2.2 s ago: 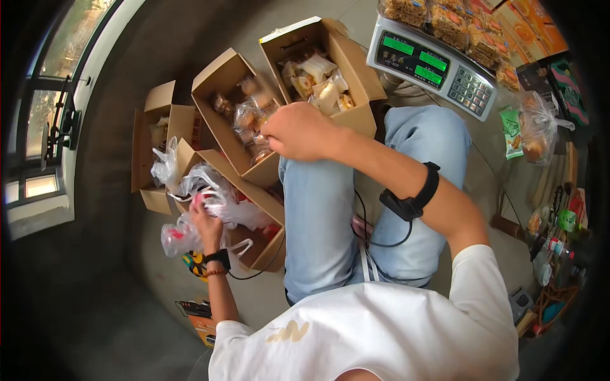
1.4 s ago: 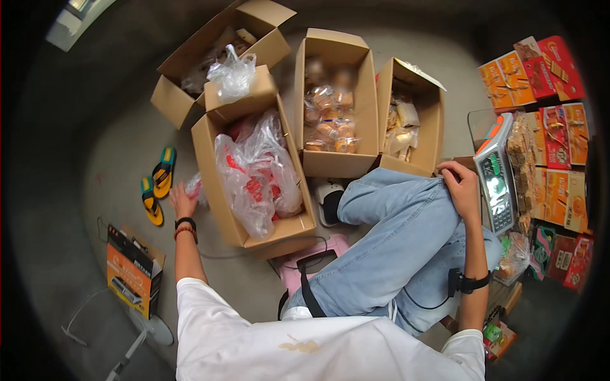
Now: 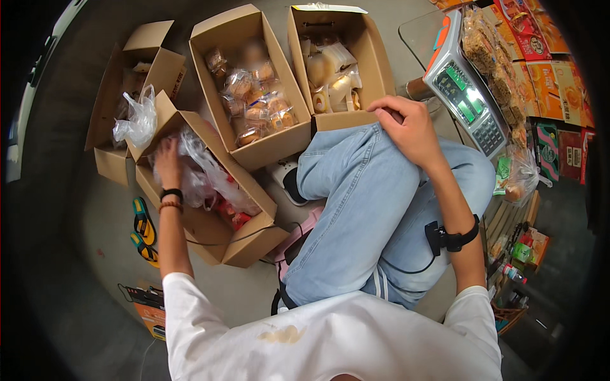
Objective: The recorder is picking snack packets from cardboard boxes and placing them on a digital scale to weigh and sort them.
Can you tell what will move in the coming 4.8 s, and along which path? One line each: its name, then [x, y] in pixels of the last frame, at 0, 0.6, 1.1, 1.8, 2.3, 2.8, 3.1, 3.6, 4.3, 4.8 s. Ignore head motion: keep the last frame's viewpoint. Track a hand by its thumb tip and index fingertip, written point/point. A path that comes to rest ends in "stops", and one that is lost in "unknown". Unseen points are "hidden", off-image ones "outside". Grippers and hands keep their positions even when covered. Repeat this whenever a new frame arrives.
open cardboard box of red snack packets: [205, 189] [205, 189] [205, 189] [199, 191] [211, 218] [198, 200] stops
white translucent plastic bag: [136, 121] [136, 121] [136, 121] [136, 121] [136, 121] [136, 121] [136, 121] [133, 108] [186, 196] [175, 183]
small clear plastic bag with red print: [181, 176] [182, 175] [170, 168] [166, 162] [184, 196] [185, 191] [172, 185] [176, 168] stops
large crumpled clear plastic bag with red print: [205, 171] [199, 168] [191, 167] [191, 179] [214, 215] [223, 207] [208, 196] [206, 169] [206, 169] hidden
left hand: [176, 155]/[175, 141] [243, 212]/[252, 203] [192, 163]/[189, 165] [199, 149]/[194, 145] [216, 177]/[212, 170] [206, 182]/[196, 176] [191, 172]/[180, 168] [133, 116]/[127, 111] [197, 218]/[195, 209] [190, 197]/[187, 191]
right hand: [379, 112]/[375, 108] [378, 111]/[372, 108] [377, 110]/[371, 105] [383, 110]/[378, 105] [386, 100]/[381, 95] [382, 105]/[377, 100] [386, 109]/[381, 104] [386, 108]/[381, 103] [385, 108]/[379, 103] [390, 106]/[384, 103]

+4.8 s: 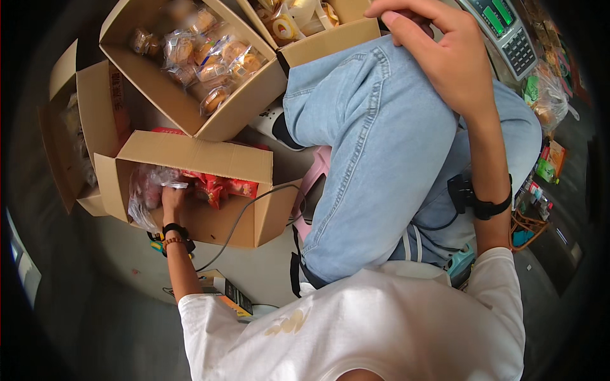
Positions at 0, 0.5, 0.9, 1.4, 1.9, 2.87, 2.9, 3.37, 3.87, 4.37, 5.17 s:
open cardboard box of red snack packets: [191, 189] [191, 189] [191, 189] [191, 189] [191, 189] [210, 196] [210, 195] [203, 196] [185, 217] stops
white translucent plastic bag: [164, 181] [169, 194] [157, 184] [157, 188] [178, 191] [207, 205] [207, 205] [207, 205] [193, 186] hidden hidden
left hand: [185, 184]/[181, 178] [165, 191]/[165, 183] [165, 169]/[166, 169] [176, 168]/[168, 171] [170, 157]/[165, 150] [195, 220]/[172, 218] [196, 228]/[171, 232] [195, 220]/[198, 218] [189, 190]/[181, 186] [193, 132]/[193, 128] [232, 183]/[200, 177]
right hand: [393, 20]/[381, 16] [380, 20]/[365, 13] [383, 22]/[370, 17] [369, 15]/[355, 12] [373, 17]/[357, 17] [372, 16]/[354, 14] [370, 17]/[352, 14] [309, 76]/[295, 67] [338, 75]/[328, 70] [403, 57]/[391, 52] [271, 135]/[259, 128]

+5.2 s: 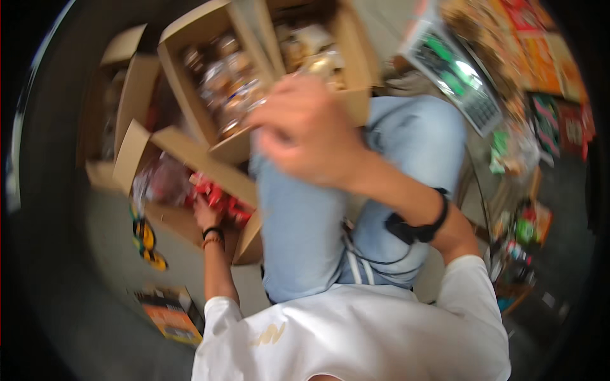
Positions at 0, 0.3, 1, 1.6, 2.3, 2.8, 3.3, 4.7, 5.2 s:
red snack packet: [205, 190] [197, 194] [474, 90] [516, 48] hidden hidden [509, 53] stops
red snack packet: hidden hidden hidden hidden hidden [202, 183] [194, 189] [274, 7] [539, 86]
left hand: [224, 208]/[198, 194] [209, 203]/[194, 199] [465, 135]/[494, 62] [406, 87]/[409, 32] [404, 89]/[398, 25] [211, 193]/[201, 186] [209, 198]/[206, 206] [263, 111]/[257, 86] [401, 98]/[416, 90]
right hand: [269, 134]/[264, 129] [249, 136]/[257, 130] [492, 78]/[463, 46] [506, 52]/[510, 29] [495, 22]/[494, 4] [348, 115]/[326, 98] [319, 115]/[312, 111] [390, 57]/outside [541, 97]/[535, 80]

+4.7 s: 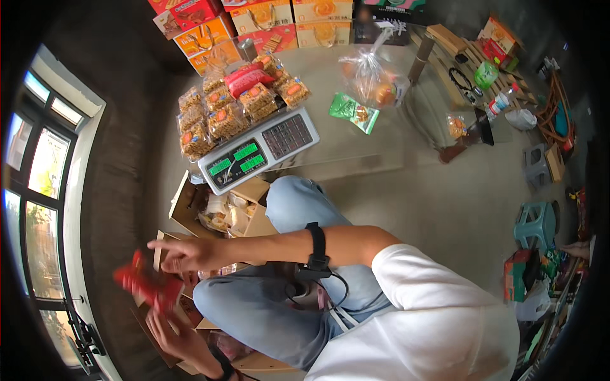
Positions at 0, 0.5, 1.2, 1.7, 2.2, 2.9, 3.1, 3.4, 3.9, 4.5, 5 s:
red snack packet: [148, 283] [242, 89] [283, 81] [281, 87] [287, 86] stops
red snack packet: hidden hidden hidden hidden hidden [258, 333] [239, 336] [192, 319] [215, 34] [267, 55] [247, 41]
left hand: [171, 310]/[164, 305] [221, 237]/[219, 226] [236, 248]/[238, 237] [225, 249]/[227, 240] [209, 337]/[205, 334] [254, 328]/[257, 327] [232, 336]/[238, 336] [196, 344]/[191, 336] [202, 260]/[211, 268] [217, 248]/[223, 251] [215, 252]/[222, 254]
right hand: [168, 270]/[153, 248] [247, 95]/[242, 85] [280, 88]/[288, 66] [274, 75]/[283, 64] [205, 254]/[194, 253] [212, 266]/[207, 264] [210, 275]/[205, 271] [208, 309]/[165, 290] [216, 56]/[222, 27] [260, 54]/[270, 43] [252, 48]/[252, 26]

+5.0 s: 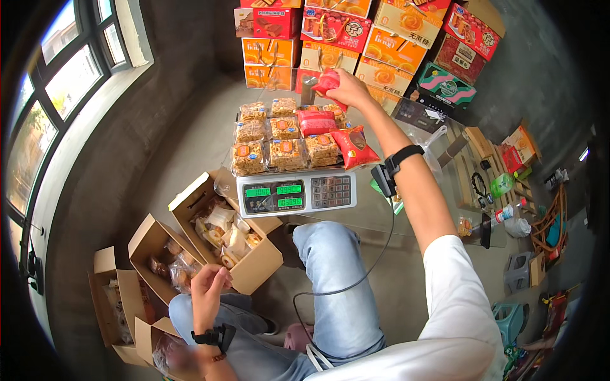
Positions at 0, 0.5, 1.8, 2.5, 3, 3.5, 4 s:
red snack packet: [329, 86] [309, 102] hidden [316, 101] stops
red snack packet: hidden hidden [219, 353] [214, 357] [175, 285] [291, 118] [299, 134]
left hand: [223, 270]/[228, 275] [215, 274]/[220, 279] [239, 356]/[225, 357] [210, 360]/[215, 362] [169, 318]/[181, 316] [256, 253]/[266, 261] [230, 271]/[243, 276]
right hand: [327, 93]/[334, 71] [302, 95]/[305, 98] [205, 321]/[199, 319] [197, 328]/[195, 326] [184, 298]/[172, 244] [297, 129]/[293, 105] [295, 138]/[287, 112]

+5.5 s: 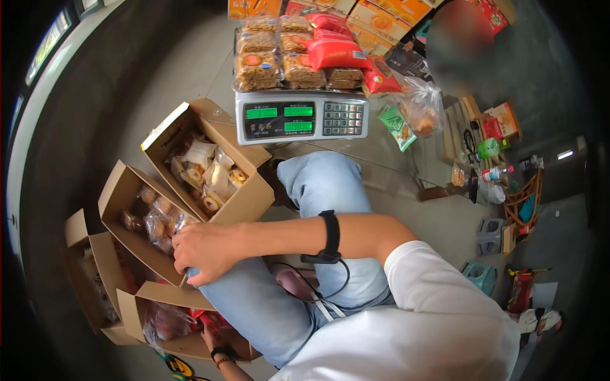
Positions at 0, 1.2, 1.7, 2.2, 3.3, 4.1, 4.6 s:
red snack packet: [210, 320] [320, 23] [331, 31] stops
red snack packet: hidden hidden hidden [221, 311] [227, 273] [347, 36] [348, 32]
left hand: [204, 321]/[205, 323] [259, 211]/[260, 198] [184, 303]/[181, 287] [226, 314]/[216, 313] [213, 297]/[164, 243] [220, 207]/[230, 205] [217, 213]/[228, 212]
right hand: [195, 283]/[188, 274] [319, 28]/[306, 12] [257, 131]/[216, 117] [206, 209]/[199, 218] [254, 291]/[195, 233] [349, 26]/[348, 34] [348, 32]/[360, 23]

